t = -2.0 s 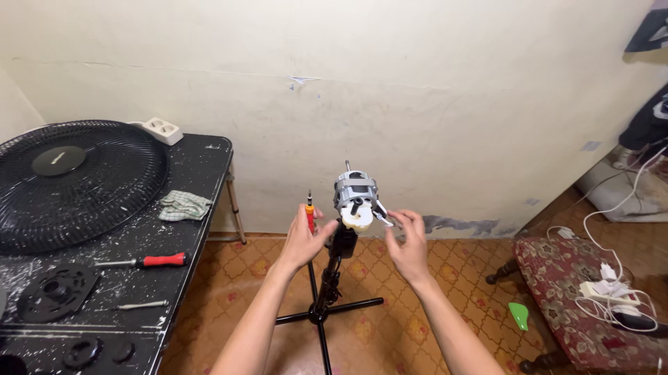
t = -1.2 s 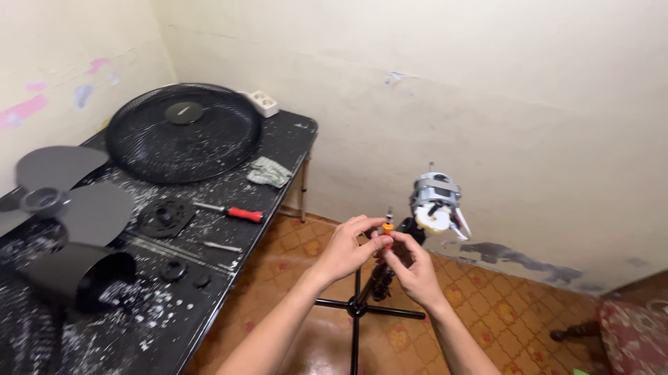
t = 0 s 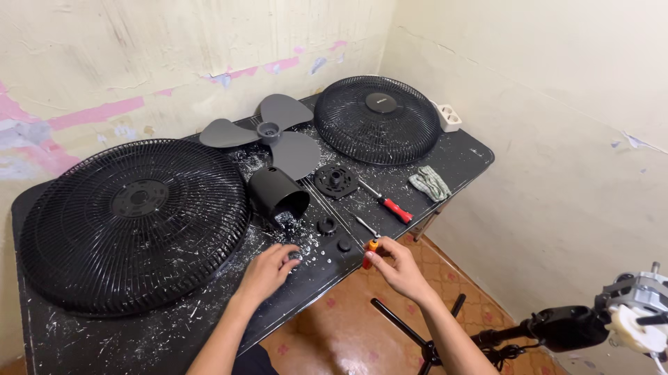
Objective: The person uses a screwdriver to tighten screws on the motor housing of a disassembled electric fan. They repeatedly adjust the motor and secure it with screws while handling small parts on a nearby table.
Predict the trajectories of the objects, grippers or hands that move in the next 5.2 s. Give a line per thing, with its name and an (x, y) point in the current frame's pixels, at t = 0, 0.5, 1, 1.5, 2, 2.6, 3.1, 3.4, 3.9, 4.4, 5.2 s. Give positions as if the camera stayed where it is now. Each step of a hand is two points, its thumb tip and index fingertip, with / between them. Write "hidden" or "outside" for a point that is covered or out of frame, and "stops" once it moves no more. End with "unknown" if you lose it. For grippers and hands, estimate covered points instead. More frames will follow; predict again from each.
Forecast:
small red and orange screwdriver: (371, 251) (397, 246) (522, 288) outside outside outside outside outside outside outside outside
fan motor on black pedestal stand: (633, 315) (633, 315) (633, 315) (633, 315) (633, 315) (633, 315) (633, 315) (633, 315) (633, 315) (639, 310) (644, 302)
small silver screw: hidden hidden (491, 272) (633, 356) outside (631, 367) outside outside outside outside outside
left hand: (297, 263)/(297, 249) (314, 240)/(315, 238) (485, 269)/(491, 271) (597, 313)/(617, 327) (596, 302)/outside (588, 285)/outside (605, 303)/outside (611, 310)/outside (571, 319)/(578, 276) (606, 352)/(594, 317) (604, 325)/(571, 254)
right hand: (368, 254)/(367, 251) (389, 252)/(388, 254) (498, 280)/(497, 268) (640, 369)/(640, 355) outside/(652, 372) outside outside outside outside outside outside/(616, 373)

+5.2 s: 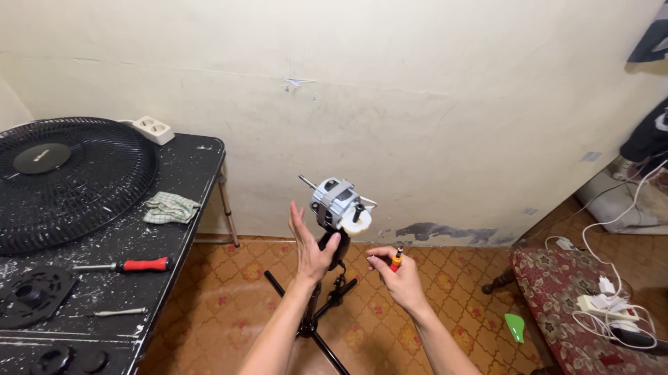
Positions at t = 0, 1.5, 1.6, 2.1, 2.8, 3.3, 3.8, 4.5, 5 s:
small red and orange screwdriver: (397, 261) (385, 245) (385, 245) (384, 246) (380, 242) (385, 243) (380, 247) (379, 251) (386, 251)
fan motor on black pedestal stand: (337, 207) (351, 208) (350, 208) (348, 208) (343, 209) (337, 206) (336, 207) (334, 207) (331, 208)
small silver screw: (369, 257) (363, 226) (363, 226) (363, 227) hidden hidden hidden hidden hidden
left hand: (339, 234)/(290, 202) (353, 217)/(329, 206) (353, 218)/(329, 207) (352, 219)/(326, 207) (349, 235)/(335, 224) (351, 227)/(325, 203) (352, 230)/(359, 198) stops
right hand: (373, 260)/(368, 255) (369, 229)/(372, 229) (368, 227)/(370, 228) (368, 231)/(364, 229) (364, 231)/(362, 230) (367, 239)/(358, 228) (365, 243)/(358, 228) (364, 246)/(359, 228) (381, 251)/(386, 249)

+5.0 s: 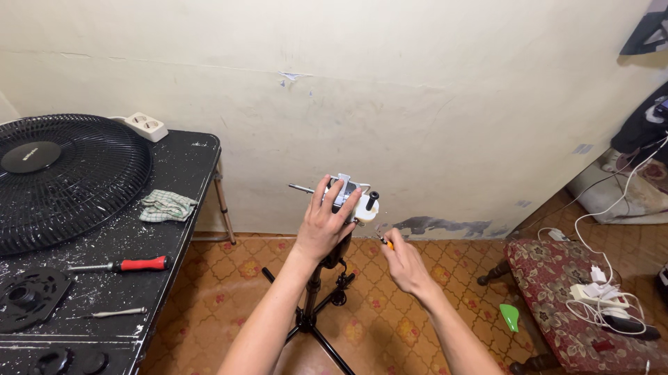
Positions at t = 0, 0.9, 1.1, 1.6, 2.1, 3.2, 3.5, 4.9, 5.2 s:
small red and orange screwdriver: (389, 245) (381, 228) (381, 228) (380, 229) (386, 229) (389, 230) (389, 229) (375, 236) (370, 240)
fan motor on black pedestal stand: (342, 201) (342, 201) (342, 200) (342, 201) (341, 201) (340, 201) (340, 201) (327, 204) (327, 204)
left hand: (354, 225)/(360, 190) (353, 223)/(359, 190) (353, 224)/(359, 191) (353, 224)/(360, 191) (351, 224)/(358, 190) (357, 227)/(357, 190) (357, 226)/(357, 191) (344, 241)/(343, 238) (349, 234)/(359, 232)
right hand: (384, 245)/(389, 243) (380, 232)/(378, 222) (378, 233)/(377, 221) (379, 233)/(380, 223) (386, 233)/(387, 225) (406, 234)/(397, 232) (406, 234)/(402, 229) (388, 243)/(392, 236) (381, 247)/(385, 240)

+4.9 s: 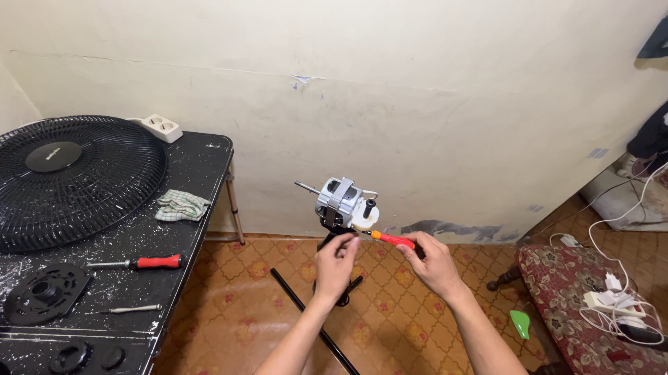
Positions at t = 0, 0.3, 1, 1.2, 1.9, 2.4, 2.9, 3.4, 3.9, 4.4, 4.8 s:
small red and orange screwdriver: (387, 239) (382, 243) (383, 238) (384, 232) (390, 224) (387, 229) (386, 226) (383, 226) (381, 230) (387, 226) (389, 221)
left hand: (356, 243)/(355, 240) (362, 236)/(371, 235) (345, 226)/(357, 222) (341, 220)/(361, 221) (361, 226)/(364, 220) (363, 221)/(361, 218) (364, 221)/(360, 216) (356, 219)/(356, 215) (333, 216)/(346, 215) (340, 215)/(357, 217) (344, 214)/(359, 216)
right hand: (400, 246)/(404, 240) (393, 250)/(397, 244) (390, 249)/(396, 236) (397, 244)/(396, 228) (411, 229)/(404, 231) (403, 243)/(405, 227) (407, 229)/(400, 242) (402, 237)/(403, 226) (402, 229)/(395, 246) (402, 237)/(402, 222) (413, 221)/(404, 230)

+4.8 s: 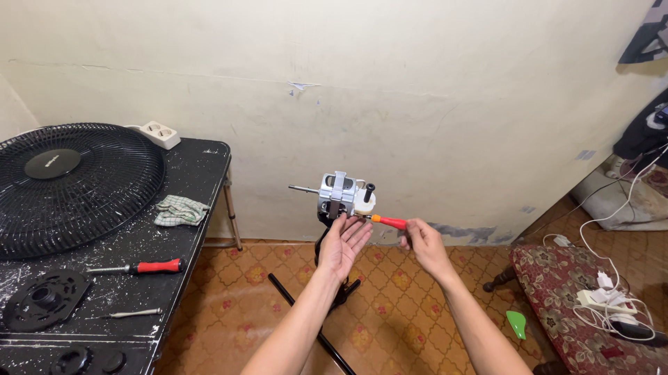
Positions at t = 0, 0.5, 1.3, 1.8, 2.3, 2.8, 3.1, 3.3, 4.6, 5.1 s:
small red and orange screwdriver: (385, 221) (387, 218) (382, 222) (379, 223) (385, 227) (393, 226) (390, 228) (389, 230) (389, 239) (390, 233)
left hand: (341, 215)/(356, 217) (342, 218)/(358, 219) (358, 219)/(355, 217) (344, 230)/(304, 196) (354, 224)/(349, 192) (361, 223)/(363, 194) stops
right hand: (409, 221)/(400, 229) (407, 222)/(400, 218) (400, 233)/(398, 220) (397, 231)/(395, 225) (405, 228)/(398, 229) (403, 233)/(410, 221) (402, 233)/(404, 230) (396, 240)/(399, 229) (387, 243)/(390, 235) (396, 237)/(396, 229)

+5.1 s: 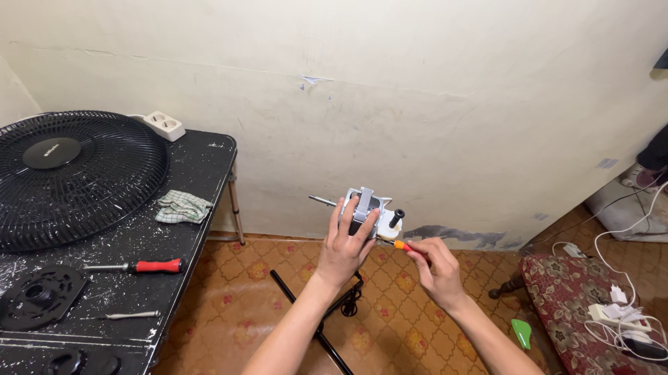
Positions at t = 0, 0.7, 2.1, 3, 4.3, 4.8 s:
small red and orange screwdriver: (405, 248) (407, 239) (393, 250) (426, 220) (397, 208) (407, 198)
left hand: (373, 241)/(378, 211) (372, 235)/(374, 205) (372, 244)/(380, 207) (374, 265)/(331, 238) (373, 274)/(340, 244) (370, 260)/(357, 226)
right hand: (411, 253)/(412, 244) (419, 243)/(417, 233) (391, 256)/(397, 246) (415, 231)/(412, 212) (365, 234)/(392, 208) (367, 213)/(406, 195)

